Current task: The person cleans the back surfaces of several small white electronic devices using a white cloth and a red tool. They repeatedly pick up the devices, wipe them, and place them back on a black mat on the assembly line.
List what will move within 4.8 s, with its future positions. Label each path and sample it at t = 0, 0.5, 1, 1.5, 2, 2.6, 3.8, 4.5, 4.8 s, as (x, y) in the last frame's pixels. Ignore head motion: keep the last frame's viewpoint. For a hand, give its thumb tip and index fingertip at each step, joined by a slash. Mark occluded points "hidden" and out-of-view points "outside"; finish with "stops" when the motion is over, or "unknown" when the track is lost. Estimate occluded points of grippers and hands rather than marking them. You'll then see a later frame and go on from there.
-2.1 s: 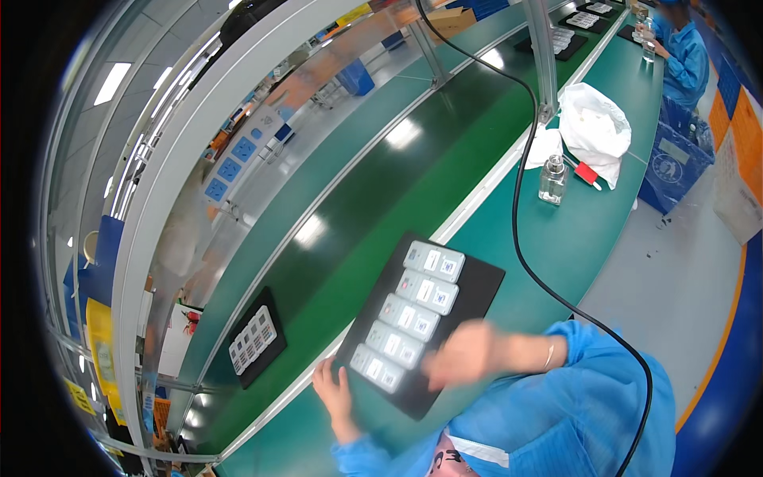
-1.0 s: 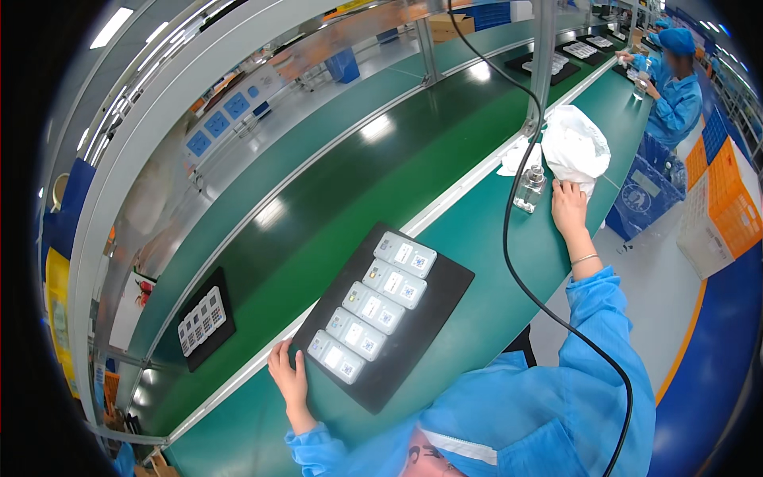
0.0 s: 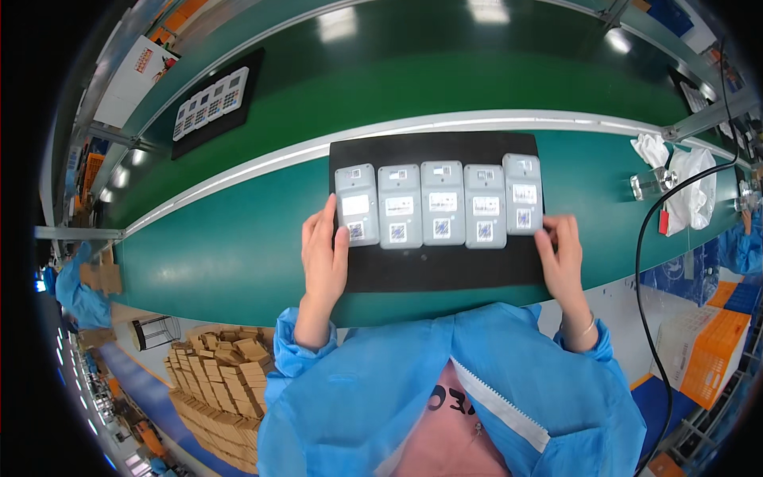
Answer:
set of five white payment terminals: (442, 204) (441, 236) (439, 238) (441, 230) (439, 236) (446, 237) (443, 229) (430, 234) (428, 232)
black mat: (439, 212) (438, 232) stops
left hand: (343, 230)/(329, 199) (401, 291)/(367, 227) (417, 294)/(397, 240) (388, 292)/(327, 240) (384, 294)/(329, 245) (387, 292)/(337, 245) (385, 283)/(337, 235) (369, 283)/(328, 238) (364, 281)/(325, 236)
right hand: (533, 236)/(544, 223) (493, 277)/(544, 236) (492, 284)/(542, 220) (527, 252)/(548, 209) (547, 232)/(540, 207) (556, 227)/(549, 209) (558, 213)/(554, 187) (551, 214)/(591, 183) (553, 213)/(593, 183)

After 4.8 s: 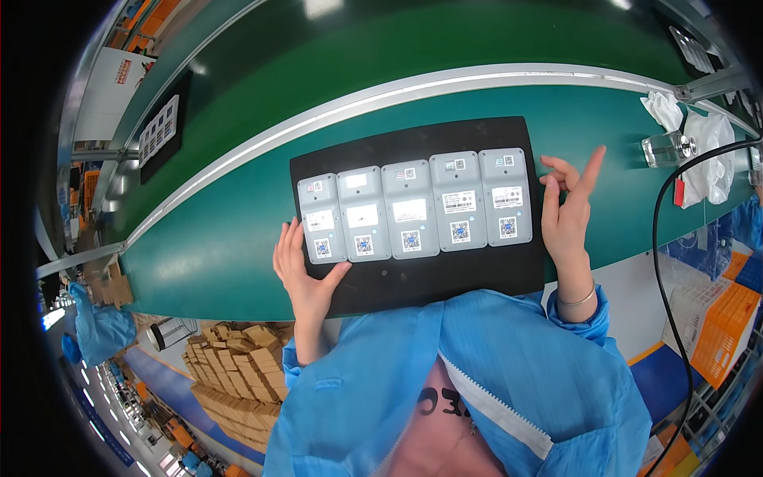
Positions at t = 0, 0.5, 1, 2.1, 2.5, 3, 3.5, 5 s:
set of five white payment terminals: (410, 209) (417, 206) (407, 202) (393, 196) (410, 191) (423, 263) (422, 265) (418, 220)
left hand: (349, 266)/(301, 224) (358, 261)/(336, 199) (397, 263)/(366, 198) (426, 254)/(370, 179) (384, 218)/(389, 181) (439, 333)/(365, 217) (440, 332)/(372, 224) (344, 202)/(365, 162)
right hand: (552, 181)/(598, 146) (499, 242)/(495, 187) (435, 255)/(429, 191) (408, 217)/(427, 148) (425, 216)/(427, 170) (426, 272)/(454, 199) (423, 272)/(451, 198) (452, 268)/(459, 172)

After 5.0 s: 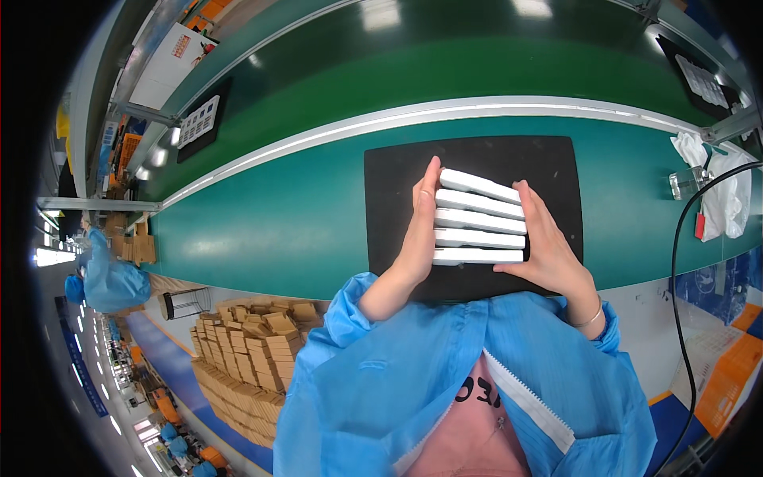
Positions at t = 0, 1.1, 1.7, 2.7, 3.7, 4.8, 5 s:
set of five white payment terminals: (479, 219) (485, 230) (472, 234) (510, 229) (517, 233) (403, 227) (417, 229)
flat red tool: (700, 224) (700, 224) (697, 224) (486, 241) (683, 240) (685, 227) (685, 227)
left hand: (421, 189)/(437, 162) (468, 286)/(483, 202) (469, 280)/(468, 204) (493, 279)/(486, 192) (492, 277)/(487, 193) (385, 273)/(349, 193) (395, 276)/(359, 211)
right hand: (500, 271)/(519, 182) (514, 276)/(532, 193) (700, 222)/(704, 226) (494, 244)/(495, 235) (691, 239)/(694, 238) (412, 278)/(365, 190) (454, 239)/(431, 171)

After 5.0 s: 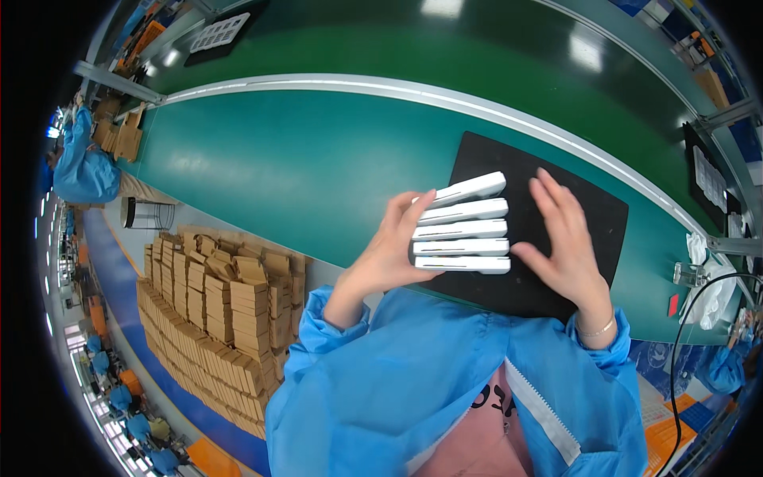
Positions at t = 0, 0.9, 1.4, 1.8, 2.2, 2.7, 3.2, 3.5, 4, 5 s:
set of five white payment terminals: (463, 227) (514, 238) (523, 241) (524, 244) (521, 246) (530, 254) (515, 243) (519, 241) (523, 214) (523, 214)
left hand: (438, 269)/(434, 190) (483, 281)/(501, 193) (479, 282)/(522, 191) (476, 278)/(532, 209) (457, 271)/(478, 198) (433, 240)/(429, 209) (444, 244)/(441, 207) (447, 244)/(416, 184) (430, 225)/(420, 174) (509, 222)/(496, 174)
right hand: (518, 253)/(533, 185) (528, 304)/(571, 229) (531, 301)/(574, 220) (551, 296)/(583, 223) (586, 290)/(621, 242) (608, 287)/(613, 265) (600, 281)/(608, 260) (662, 282)/(665, 285) (672, 213)/(683, 226) (622, 161)/(625, 155)

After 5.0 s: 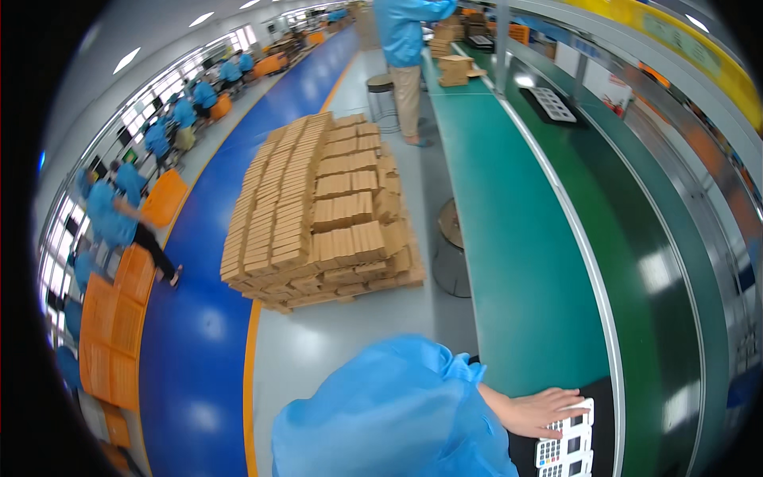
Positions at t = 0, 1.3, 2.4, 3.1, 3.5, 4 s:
white cloth: hidden hidden outside hidden (574, 462) outside
left hand: (554, 436)/(583, 409) (567, 418)/(594, 383) (556, 394)/(579, 373) (558, 401)/(582, 377) (559, 394)/(579, 370) (567, 394)/(587, 367)
right hand: outside (646, 431)/(647, 430) outside unknown

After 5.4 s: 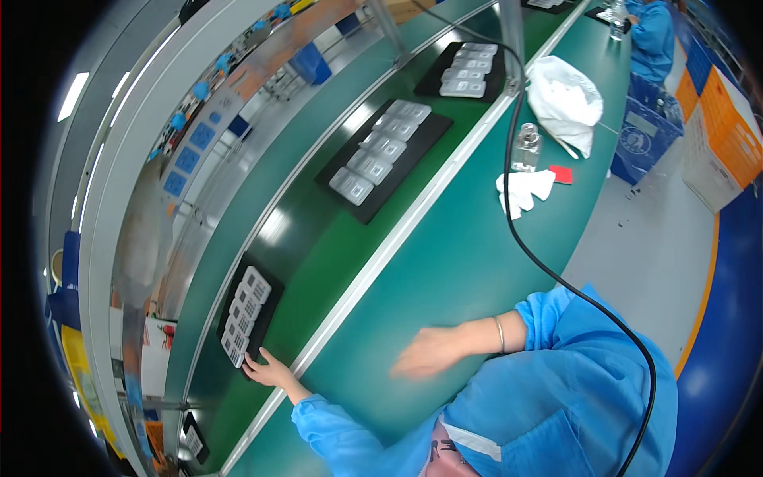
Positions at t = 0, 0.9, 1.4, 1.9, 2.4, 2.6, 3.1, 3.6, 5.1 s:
set of five white payment terminals: (243, 315) (230, 326) stops
black mat: (250, 316) (238, 328) stops
black mat: (384, 159) (384, 159) (366, 165) (364, 176) (386, 332) (406, 351) stops
set of five white payment terminals: (381, 150) (381, 150) (361, 158) (359, 173) (393, 329) (412, 346) (425, 361) (410, 364) (399, 358)
left hand: (264, 348)/(247, 352) (330, 341)/(318, 329) (344, 322)/(337, 316) (343, 315)/(336, 308) (333, 331)/(324, 322) (334, 363)/(323, 350) (446, 411)/(402, 388) (437, 400)/(400, 377) (355, 452)/(334, 411)
right hand: (413, 366)/(401, 359) (544, 185)/(547, 173) (374, 215)/(375, 193) (375, 206)/(375, 195) (435, 398)/(418, 400) (451, 347)/(432, 349) (483, 347)/(472, 282) (484, 347)/(466, 292) (474, 267)/(455, 262)

